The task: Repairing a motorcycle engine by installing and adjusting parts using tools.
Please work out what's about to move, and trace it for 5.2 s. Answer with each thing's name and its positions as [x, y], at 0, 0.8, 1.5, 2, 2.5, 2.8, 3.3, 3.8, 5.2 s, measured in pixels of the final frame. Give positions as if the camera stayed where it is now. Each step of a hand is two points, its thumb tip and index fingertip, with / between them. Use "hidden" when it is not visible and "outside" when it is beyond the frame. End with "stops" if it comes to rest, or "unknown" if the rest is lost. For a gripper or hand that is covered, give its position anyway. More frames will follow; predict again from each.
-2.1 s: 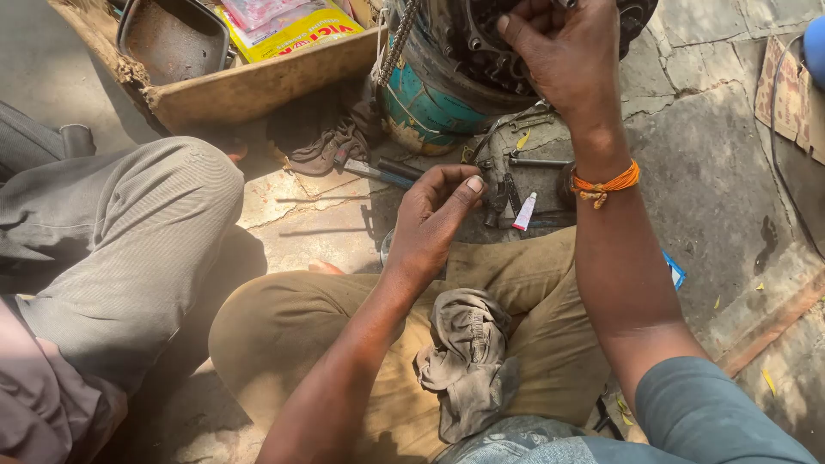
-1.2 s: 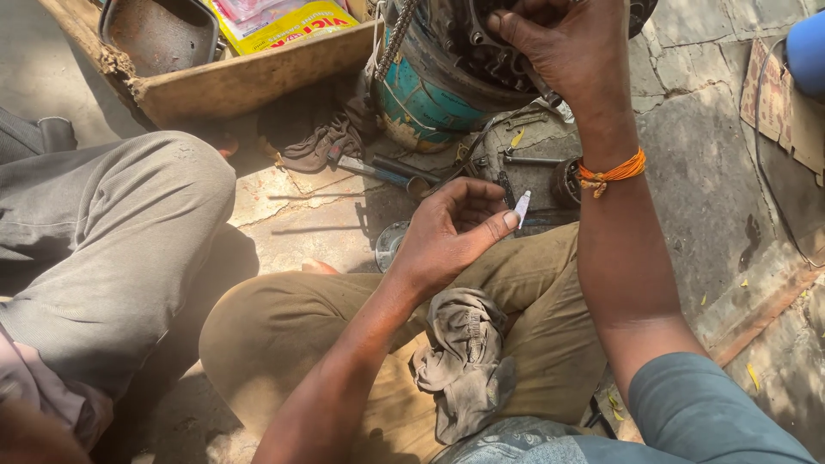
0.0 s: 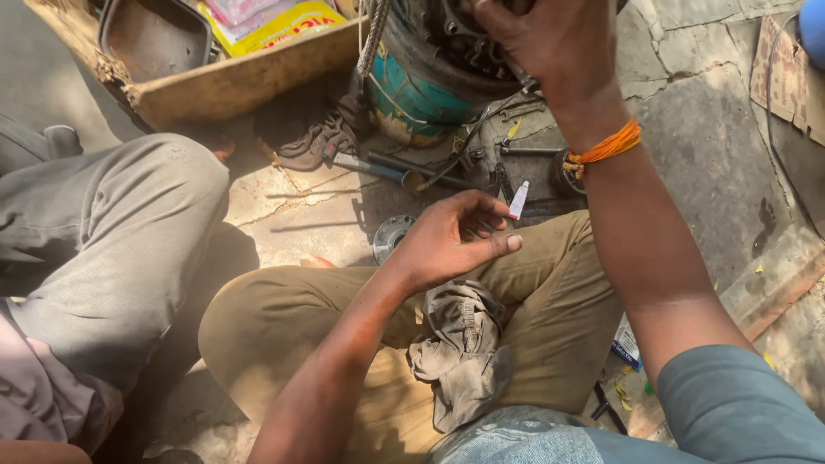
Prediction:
left hand: [515, 246]/[506, 218] [482, 194]/[476, 201] [483, 197]/[472, 202] [482, 198]/[472, 198] [429, 162]/[426, 157] [405, 155]/[398, 147] [409, 162]/[397, 151] [407, 162]/[393, 153] [406, 187]/[382, 174]
right hand: [481, 6]/[505, 2] [491, 2]/[512, 1] outside outside [502, 157]/[505, 167] [411, 264]/[408, 209] [397, 269]/[393, 201] [392, 269]/[380, 206] [407, 261]/[418, 261]

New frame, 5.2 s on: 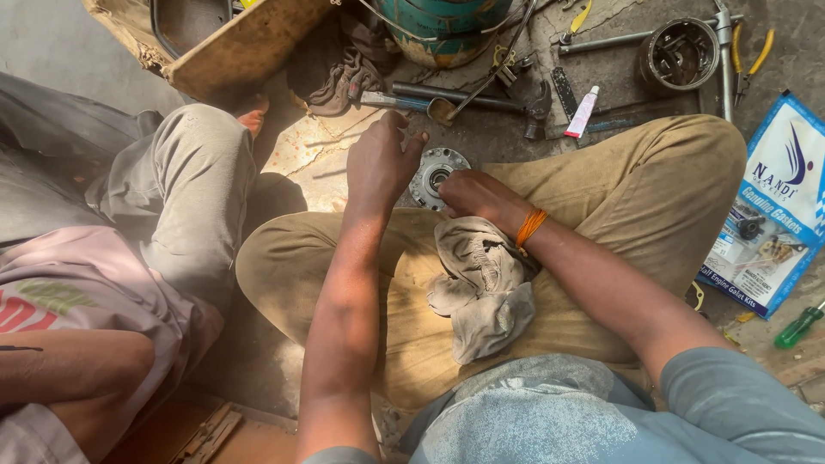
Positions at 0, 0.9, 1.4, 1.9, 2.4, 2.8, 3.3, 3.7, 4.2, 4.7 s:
round metal plate with centre hole: [440, 179] [452, 175] [457, 176] [459, 98] outside outside outside outside outside outside
left hand: [424, 135]/[401, 125] [431, 167]/[419, 166] [430, 152]/[430, 153] [429, 70]/[412, 88] outside outside outside outside outside [467, 13]/[453, 19]
right hand: [455, 210]/[467, 209] [481, 177]/[491, 175] [484, 193]/[487, 189] [479, 142]/[501, 144] outside outside outside outside outside outside

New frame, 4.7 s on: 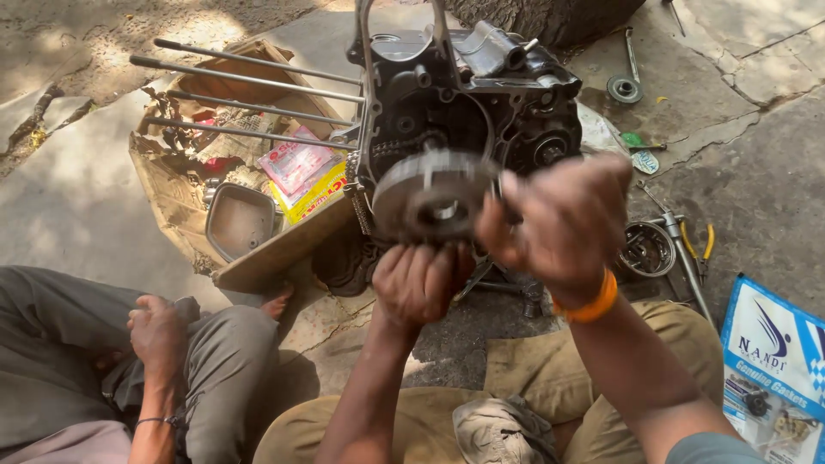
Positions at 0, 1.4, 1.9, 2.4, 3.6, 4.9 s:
round metal plate with centre hole: [438, 201] [689, 284] [673, 270] [660, 258] [467, 198] [434, 156]
left hand: [459, 246]/[449, 249] [445, 229]/[397, 175] [404, 223]/[383, 181] [425, 223]/[382, 191] [447, 242]/[394, 213] [432, 218]/[382, 167]
right hand: [495, 197]/[516, 190] [642, 176]/[649, 168] unknown

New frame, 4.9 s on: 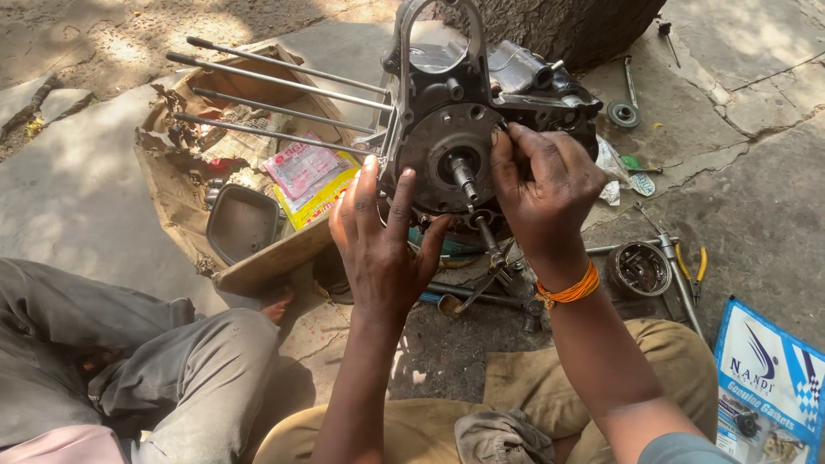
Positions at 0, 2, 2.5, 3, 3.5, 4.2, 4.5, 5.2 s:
round metal plate with centre hole: [455, 161] [448, 162] [445, 157] [442, 166] [442, 166] [440, 168] [434, 170] [433, 168]
left hand: [448, 220]/[405, 169] [420, 191]/[373, 158] [465, 208]/[421, 180] [468, 213]/[415, 187] [461, 210]/[393, 186] [469, 214]/[352, 166] [467, 210]/[347, 168] [459, 208]/[348, 163]
right hand: [501, 133]/[514, 130] [506, 189]/[558, 111] [510, 186]/[587, 89] [497, 141]/[500, 121] [504, 134]/[512, 133] [482, 135]/[501, 123] [480, 142]/[492, 119] [485, 138]/[497, 128]

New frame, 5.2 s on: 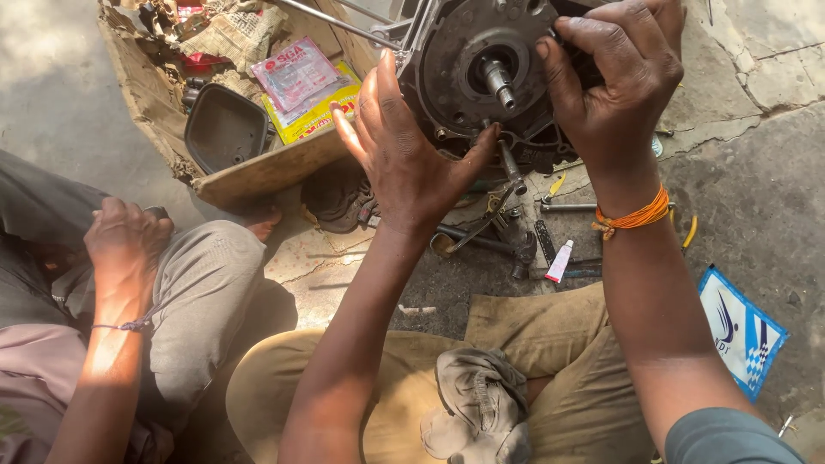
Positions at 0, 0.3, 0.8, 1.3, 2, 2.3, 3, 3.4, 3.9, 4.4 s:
round metal plate with centre hole: [490, 67] [493, 69] [493, 65] [492, 70] [484, 69] [484, 80] [466, 55] [454, 39] stops
grey-beige cloth rag: [477, 406] [477, 406] [477, 406] [477, 406] [477, 406] [477, 406] [477, 406] [469, 414] [432, 346] [413, 322]
left hand: [492, 134]/[382, 56] [497, 133]/[383, 57] [497, 134]/[379, 56] [451, 105]/[402, 42] [429, 71]/[402, 64] [429, 69]/[401, 70] [333, 83]/[303, 71] [338, 108]/[274, 79] [432, 80]/[400, 52] [297, 38]/[274, 6]
right hand: [547, 47]/[562, 37] [541, 45]/[560, 24] [540, 51]/[567, 25] [541, 73]/outside [524, 87]/outside [525, 74]/outside [476, 293]/[462, 270] [472, 393]/[462, 386] [429, 335]/[408, 319] [384, 310]/[375, 286]

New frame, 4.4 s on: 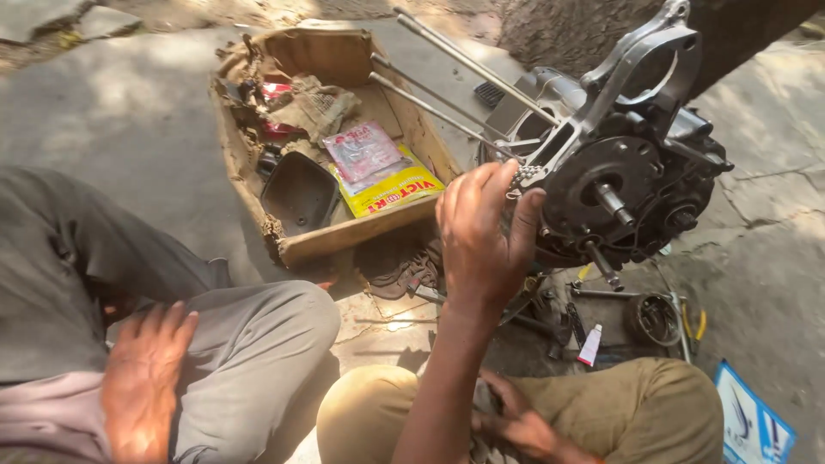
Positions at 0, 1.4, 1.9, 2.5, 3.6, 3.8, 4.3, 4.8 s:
grey-beige cloth rag: [485, 419] [812, 414] [598, 394] [478, 365] stops
long screwdriver with dark handle: hidden hidden hidden hidden hidden hidden [585, 208] [728, 161]
left hand: [540, 194]/[510, 163] outside [791, 393]/[751, 361] [650, 339]/[598, 313] [531, 306]/[495, 288] [520, 307]/[495, 274] [500, 305]/[481, 278] [479, 298]/[466, 269]
right hand: [480, 408]/[462, 379] outside outside/[538, 456] [604, 363]/[608, 351] [618, 242]/[619, 242] [595, 233]/[599, 227] [590, 221]/[589, 233] [717, 217]/[694, 218]

